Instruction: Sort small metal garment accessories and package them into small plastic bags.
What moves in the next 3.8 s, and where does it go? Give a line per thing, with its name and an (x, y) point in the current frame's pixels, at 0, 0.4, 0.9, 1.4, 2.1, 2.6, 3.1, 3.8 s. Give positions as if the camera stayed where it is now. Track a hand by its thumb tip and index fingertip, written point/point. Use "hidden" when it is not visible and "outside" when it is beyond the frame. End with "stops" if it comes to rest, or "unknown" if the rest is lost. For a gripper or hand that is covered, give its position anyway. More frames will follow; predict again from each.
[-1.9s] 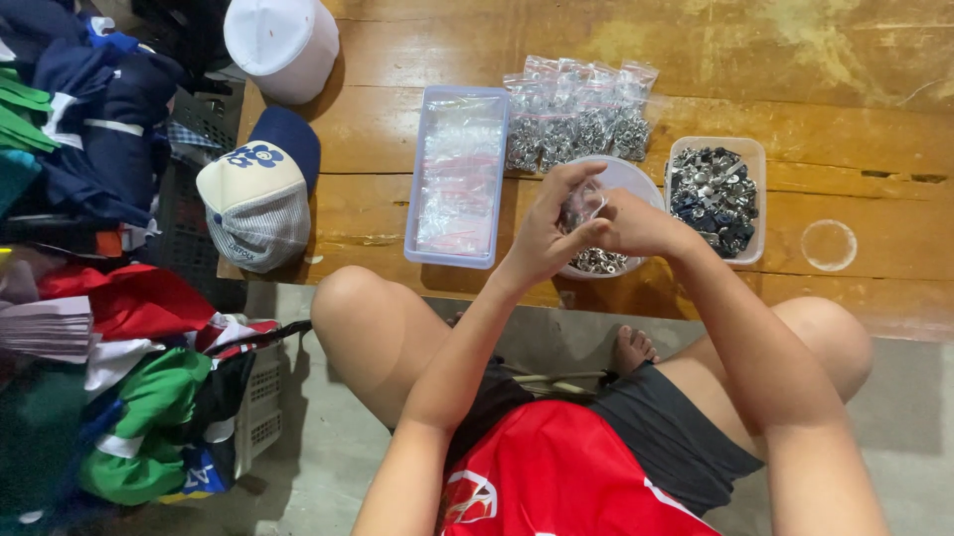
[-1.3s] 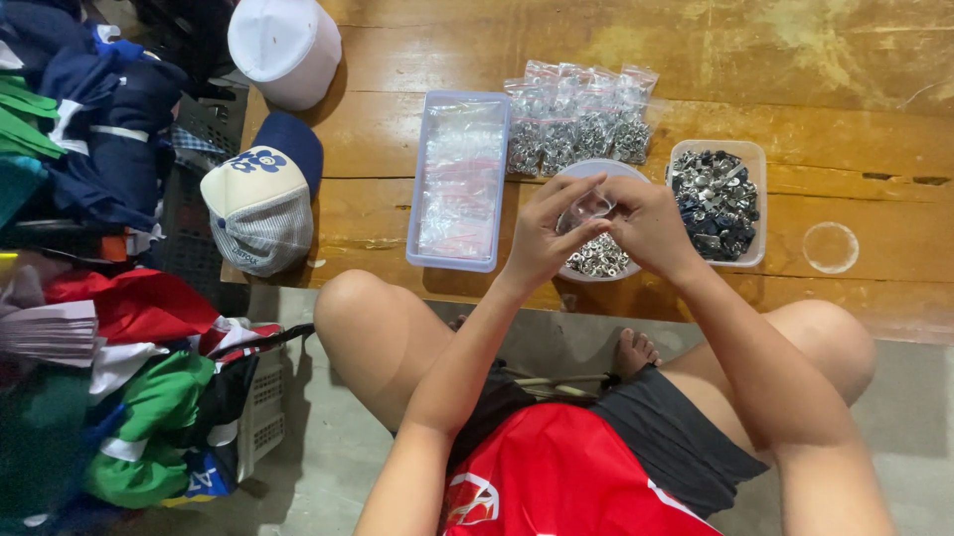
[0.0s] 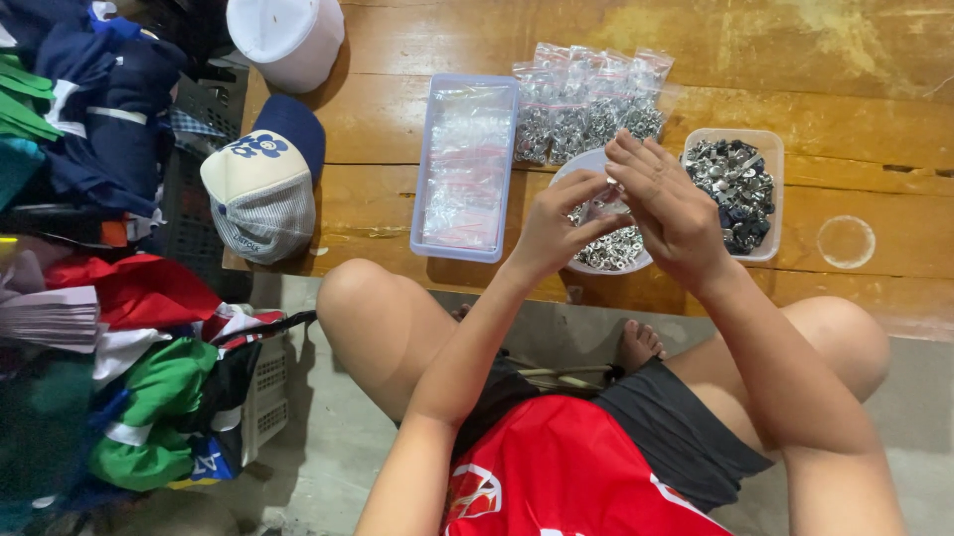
small zip bag filled with silver fasteners: (599, 205) (598, 207) (586, 192) (588, 163) (562, 185) (596, 175) (610, 187) (612, 186)
left hand: (627, 220)/(625, 184) (629, 222)/(628, 175) (555, 165)/(580, 117) (591, 183)/(589, 169) (527, 176)/(579, 143) (607, 198)/(606, 141) (633, 205)/(627, 164) (636, 204)/(631, 163)
right hand: (620, 187)/(599, 166) (616, 203)/(603, 158) (577, 228)/(581, 211) (592, 219)/(606, 151) (579, 255)/(577, 253) (643, 162)/(642, 143) (628, 170)/(633, 163) (635, 165)/(626, 159)

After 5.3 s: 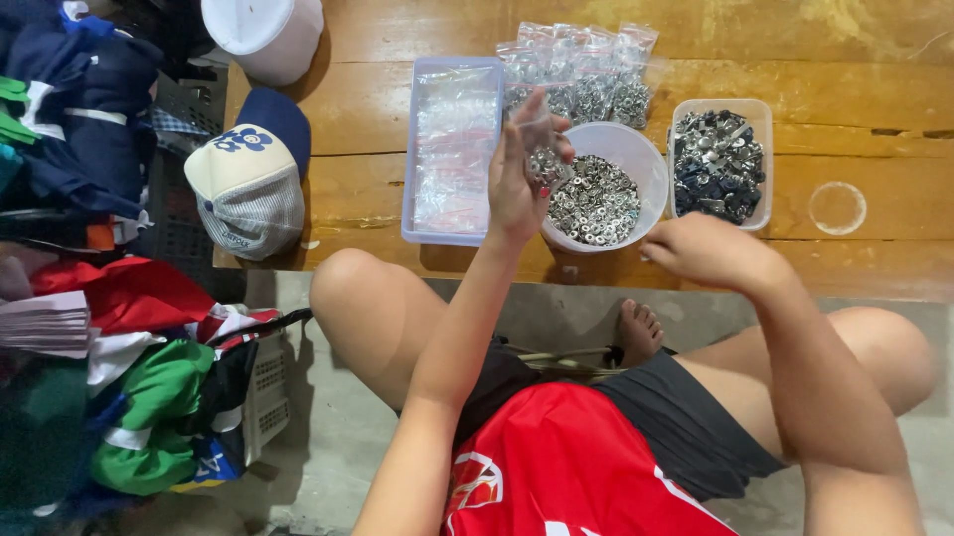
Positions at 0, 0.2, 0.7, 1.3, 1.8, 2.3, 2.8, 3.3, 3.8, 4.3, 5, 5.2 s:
small zip bag filled with silver fasteners: (543, 155) (572, 150) (604, 171) (598, 165) (622, 159) (639, 162) (613, 108) (621, 107) (626, 108) (625, 100) stops
single silver ring fastener: hidden (666, 217) (619, 169) hidden hidden hidden hidden hidden hidden hidden hidden hidden
left hand: (512, 129)/(542, 94) (559, 153)/(574, 111) (602, 186)/(619, 146) (567, 170)/(594, 120) (621, 183)/(620, 162) (607, 171)/(605, 148) (479, 155)/(483, 144) (487, 163)/(486, 148) (490, 164)/(489, 149) (471, 149)/(475, 143) (449, 189)/(442, 135) (429, 165)/(447, 148)
right hand: (644, 249)/(659, 261) (665, 211)/(686, 231) (617, 162)/(629, 158) (572, 191)/(580, 179) (627, 177)/(631, 140) (662, 144)/(657, 144) (591, 92)/(593, 103) (604, 99)/(602, 110) (605, 90)/(613, 98) (628, 99)/(628, 103) (706, 112)/(703, 107) (704, 116)/(702, 115)

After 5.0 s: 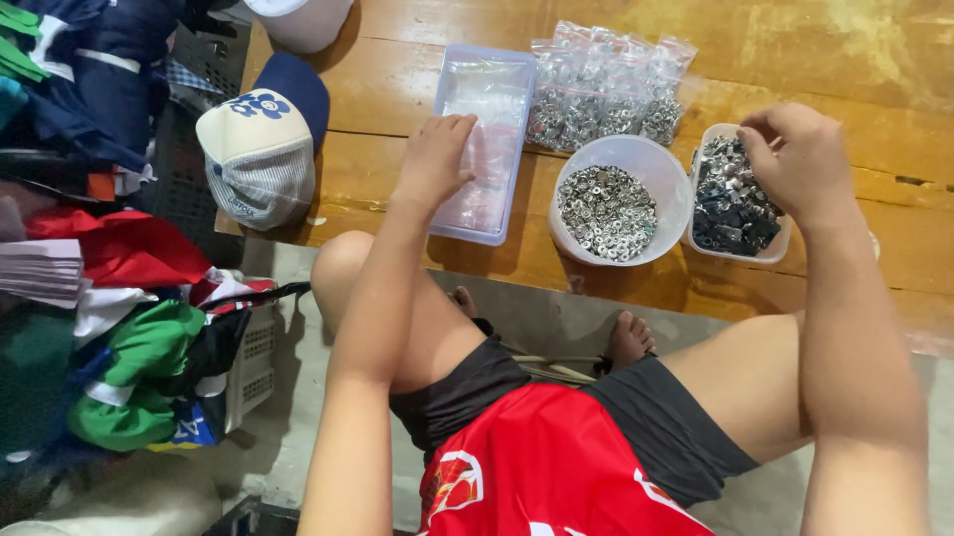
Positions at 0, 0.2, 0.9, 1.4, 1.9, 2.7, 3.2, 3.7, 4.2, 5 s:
small clear zip bag: hidden hidden (604, 174) (615, 187) (630, 194) (632, 181) (616, 187) (611, 193) (610, 195) (613, 182)
left hand: (472, 178)/(472, 121) (455, 150)/(475, 135) (564, 166)/(562, 160) (592, 182)/(587, 154) (652, 207)/(659, 142) (654, 208)/(642, 134) (639, 199)/(631, 150) (636, 203)/(638, 146) (625, 191)/(637, 174) (632, 193)/(624, 143)
right hand: (745, 131)/(743, 126) (742, 135)/(741, 133) (653, 183)/(647, 159) (656, 168)/(648, 185) (640, 164)/(643, 183) (673, 151)/(650, 154) (623, 183)/(622, 187) (622, 187)/(619, 195) (613, 190)/(627, 204) (644, 173)/(631, 175)

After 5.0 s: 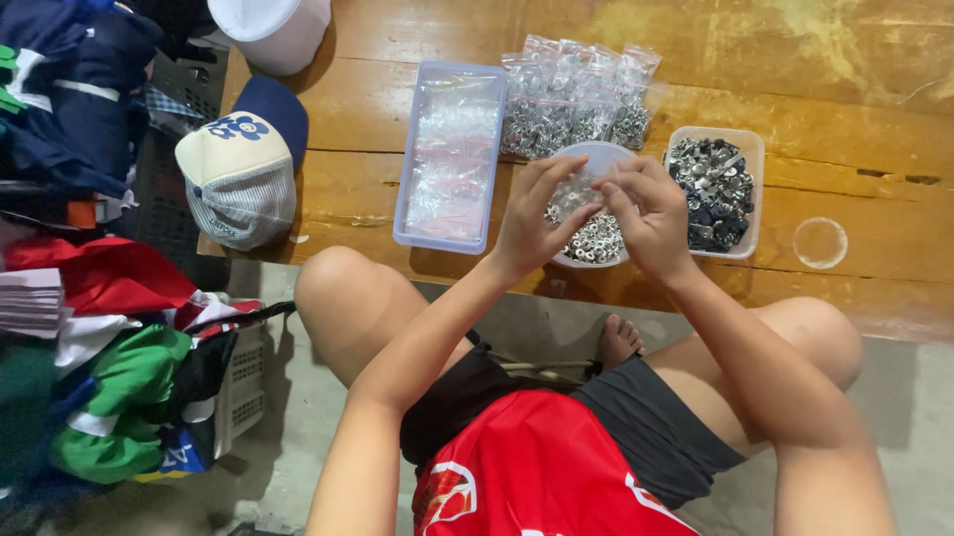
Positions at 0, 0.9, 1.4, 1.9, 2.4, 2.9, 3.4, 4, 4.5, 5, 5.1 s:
small clear zip bag: (578, 194) (571, 242) (578, 252) (572, 244) (572, 245) (581, 257) (555, 167) (546, 143) (554, 156) (574, 178) (573, 177)
left hand: (597, 204)/(584, 157) (541, 186)/(578, 184) (595, 283)/(608, 217) (598, 244)/(598, 241) (599, 260)/(611, 229) (608, 276)/(614, 240) (527, 159)/(572, 126) (525, 135)/(569, 108) (543, 141)/(576, 112) (584, 177)/(591, 122) (583, 180)/(591, 126)
right hand: (607, 184)/(596, 186) (616, 232)/(596, 236) (606, 242)/(587, 246) (598, 243)/(584, 247) (589, 255)/(585, 252) (588, 274)/(569, 257) (573, 198)/(571, 174) (557, 256)/(556, 212) (568, 247)/(553, 220) (571, 220)/(568, 218) (575, 217)/(573, 216)

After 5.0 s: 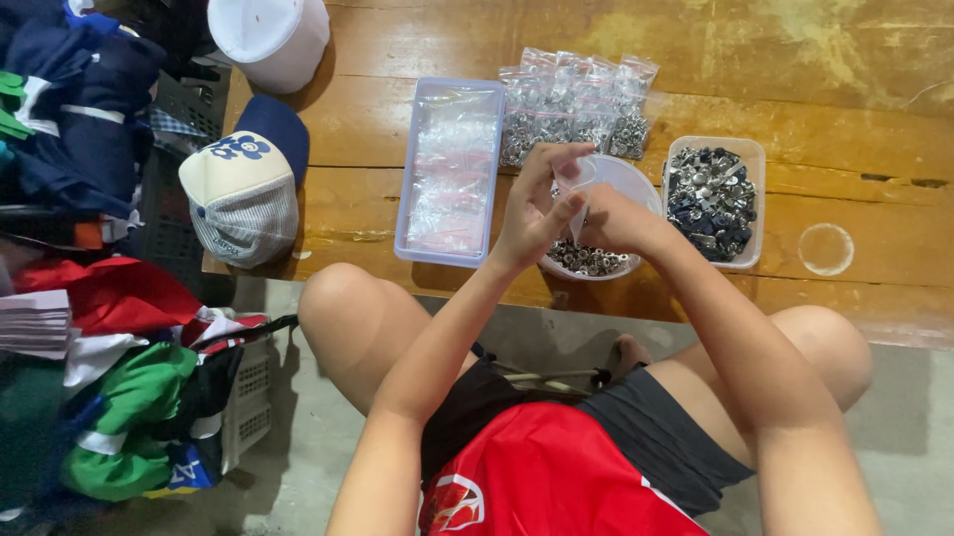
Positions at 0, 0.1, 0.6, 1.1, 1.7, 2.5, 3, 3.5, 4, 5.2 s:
small clear zip bag: (572, 197) (571, 195) (554, 187) (577, 197) (586, 207) (583, 221) (581, 218) (589, 211) (503, 190) (531, 174)
left hand: (583, 196)/(589, 141) (581, 198)/(588, 144) (542, 180)/(556, 138) (574, 201)/(566, 150) (611, 234)/(603, 183) (604, 229)/(593, 195) (607, 224)/(596, 191) (608, 226)/(596, 190) (476, 165)/(518, 136) (488, 148)/(560, 117)
right hand: (572, 233)/(569, 230) (575, 230)/(574, 228) (569, 213)/(567, 205) (611, 194)/(599, 178) (621, 190)/(610, 164) (603, 201)/(578, 200) (592, 206)/(577, 202) (611, 193)/(593, 185) (561, 252)/(557, 250) (560, 217)/(565, 215)

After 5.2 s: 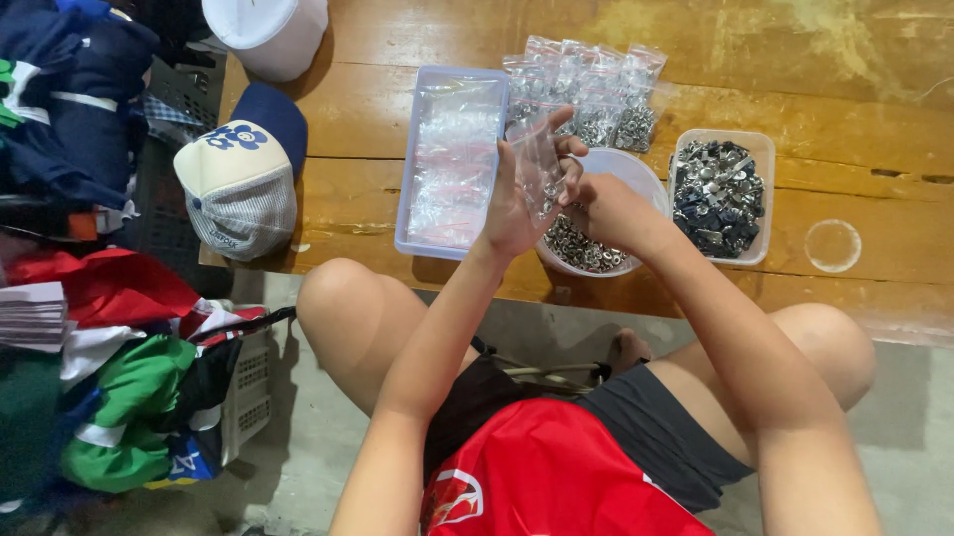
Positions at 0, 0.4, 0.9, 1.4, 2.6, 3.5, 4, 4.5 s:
small clear zip bag: (537, 168) (540, 174) (551, 169) (568, 164) (586, 182) (592, 197) (595, 195) (504, 164)
left hand: (492, 142)/(567, 109) (502, 145)/(565, 109) (522, 150)/(573, 110) (551, 172)/(582, 122) (603, 199)/(598, 145) (605, 211)/(599, 173) (606, 207)/(606, 171) (470, 130)/(516, 104)
right hand: (564, 212)/(570, 210) (565, 204)/(573, 204) (566, 194)/(572, 213) (572, 201)/(577, 199) (609, 171)/(594, 169) (607, 179)/(589, 166) (618, 183)/(601, 159) (569, 219)/(569, 177)

